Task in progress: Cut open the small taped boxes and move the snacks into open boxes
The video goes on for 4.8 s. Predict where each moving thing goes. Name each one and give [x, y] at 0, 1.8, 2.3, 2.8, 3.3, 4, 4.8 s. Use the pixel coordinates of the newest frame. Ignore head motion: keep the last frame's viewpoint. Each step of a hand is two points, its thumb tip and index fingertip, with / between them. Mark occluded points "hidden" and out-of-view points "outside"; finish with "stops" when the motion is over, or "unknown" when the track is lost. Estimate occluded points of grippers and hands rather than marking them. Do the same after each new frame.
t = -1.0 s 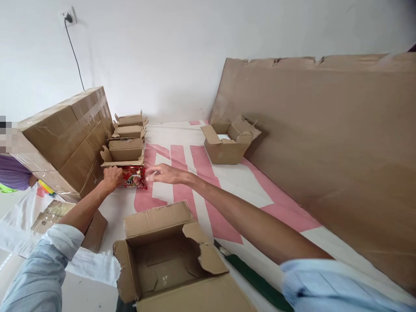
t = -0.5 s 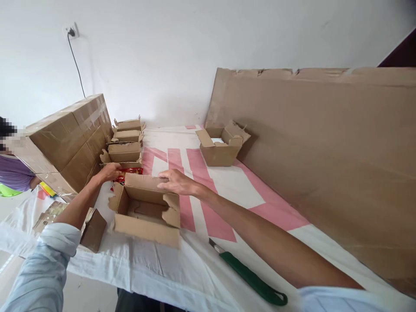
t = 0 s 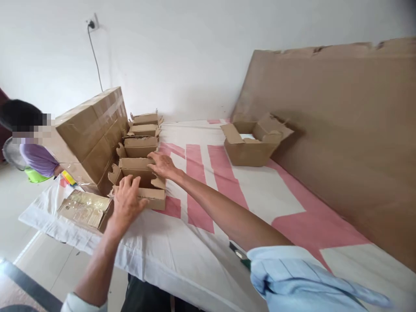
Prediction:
empty open cardboard box: [140, 184] [134, 164] [133, 168] [132, 169] [132, 175] stops
green utility knife: [242, 257] [269, 264] [279, 271] [310, 266] [332, 271] outside outside
left hand: [142, 197]/[140, 178] [142, 178]/[135, 178] [143, 182]/[135, 185] [141, 187]/[135, 188] [151, 202]/[147, 200] [186, 237]/[184, 240] [161, 235]/[159, 240]
right hand: [148, 164]/[146, 157] [256, 274]/[255, 262] [266, 270]/[264, 267] [292, 264]/[290, 259] [296, 260]/[289, 256] [209, 271]/[194, 280] [180, 261]/[170, 273]

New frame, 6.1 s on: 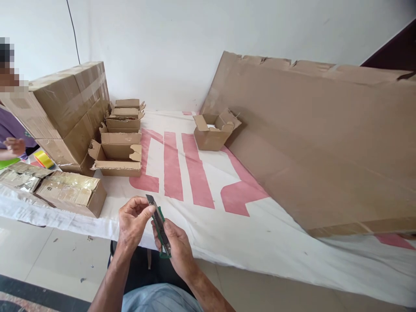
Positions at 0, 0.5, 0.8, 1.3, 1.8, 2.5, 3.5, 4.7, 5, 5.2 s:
green utility knife: [160, 227] [160, 225] [160, 224] [160, 220] [160, 216] [156, 217] [154, 219] [153, 223] [153, 224] [151, 217]
left hand: [155, 205]/[150, 206] [152, 204]/[153, 206] [154, 206]/[155, 205] [153, 202]/[158, 208] [155, 207]/[162, 204] [151, 206]/[158, 201] [151, 206]/[153, 204] [140, 209]/[144, 209] [144, 211]/[146, 218] [138, 207]/[139, 215]
right hand: [164, 220]/[154, 234] [165, 220]/[155, 233] [165, 220]/[158, 234] [164, 222]/[160, 234] [163, 219]/[150, 220] [160, 218]/[148, 218] [158, 217]/[150, 225] [157, 216]/[145, 224] [155, 216]/[144, 226] [154, 220]/[146, 221]

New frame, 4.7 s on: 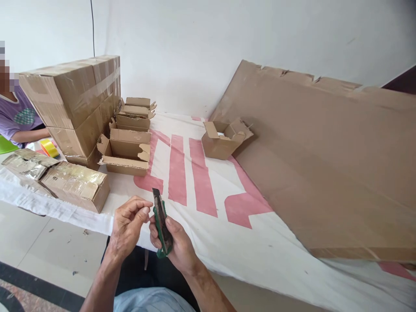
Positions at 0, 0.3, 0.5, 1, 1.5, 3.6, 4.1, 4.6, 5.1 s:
green utility knife: [161, 223] [161, 224] [163, 216] [169, 217] [182, 216] [124, 195] [207, 204] [208, 201] [184, 196]
small taped cardboard box: [76, 185] [76, 185] [76, 185] [76, 185] [76, 185] [93, 196] [165, 206] [167, 203] [162, 205]
left hand: [150, 208]/[153, 208] [152, 210]/[154, 217] [146, 206]/[147, 213] [141, 210]/[138, 209] [134, 218]/[132, 221] [86, 196]/[71, 192] [130, 203]/[133, 199] [134, 203]/[138, 197] [138, 210]/[146, 197]
right hand: [166, 217]/[152, 223] [164, 216]/[150, 225] [162, 221]/[152, 220] [165, 218]/[162, 211] [177, 220]/[174, 211] [128, 198]/[127, 196] [198, 207]/[194, 203] [198, 205]/[193, 201] [183, 200]/[177, 198]

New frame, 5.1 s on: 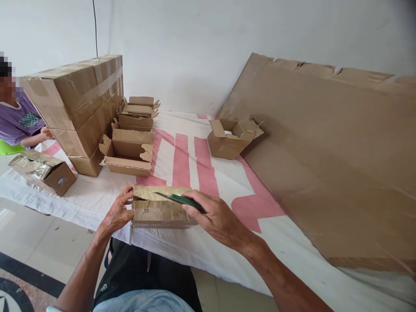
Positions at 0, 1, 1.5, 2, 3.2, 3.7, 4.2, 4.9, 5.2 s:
green utility knife: [183, 201] [177, 190] [230, 191] [230, 218] [265, 244] stops
small taped cardboard box: [162, 208] [163, 206] [170, 204] [173, 203] [167, 218] [169, 217] [167, 220] [174, 225] [173, 225]
left hand: [140, 212]/[148, 199] [141, 205]/[142, 196] [140, 206]/[146, 195] [147, 211]/[147, 182] [147, 203]/[143, 190] [133, 196]/[140, 189] [137, 228]/[136, 195] [145, 233]/[137, 189] [147, 232]/[138, 188]
right hand: [186, 202]/[180, 199] [181, 187]/[185, 193] [231, 186]/[235, 195] [229, 224]/[226, 219] [192, 204]/[186, 190] [213, 203]/[197, 193] [187, 201]/[182, 208] [168, 212]/[174, 207] [171, 210]/[176, 200]

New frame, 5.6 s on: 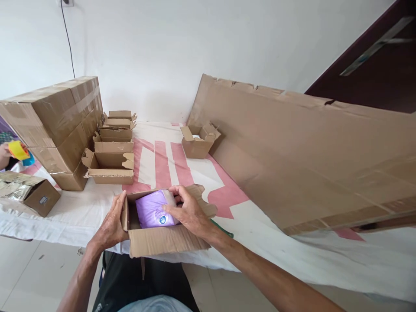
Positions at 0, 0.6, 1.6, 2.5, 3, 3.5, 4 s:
purple packet: [157, 209] [162, 190] [145, 179] [138, 158] [135, 158] [139, 152] [154, 158]
left hand: [137, 230]/[126, 189] [125, 232]/[125, 190] [133, 184]/[126, 175] [130, 171]/[121, 159] [131, 167]/[122, 161] [133, 164]/[123, 152] [140, 172]/[134, 153]
right hand: [163, 206]/[166, 194] [177, 185]/[178, 174] [159, 175]/[156, 160] [149, 160]/[144, 150] [141, 159]/[138, 157] [145, 154]/[140, 146] [152, 165]/[151, 148]

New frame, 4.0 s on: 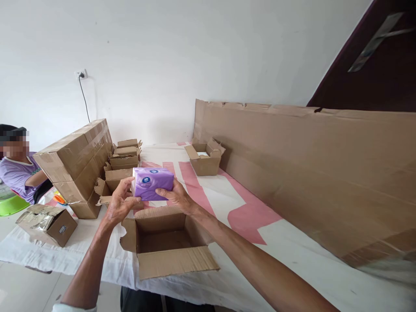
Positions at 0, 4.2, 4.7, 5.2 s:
small taped cardboard box: [168, 241] [168, 241] [168, 241] [154, 217]
purple packet: [153, 185] hidden [137, 177] [137, 177]

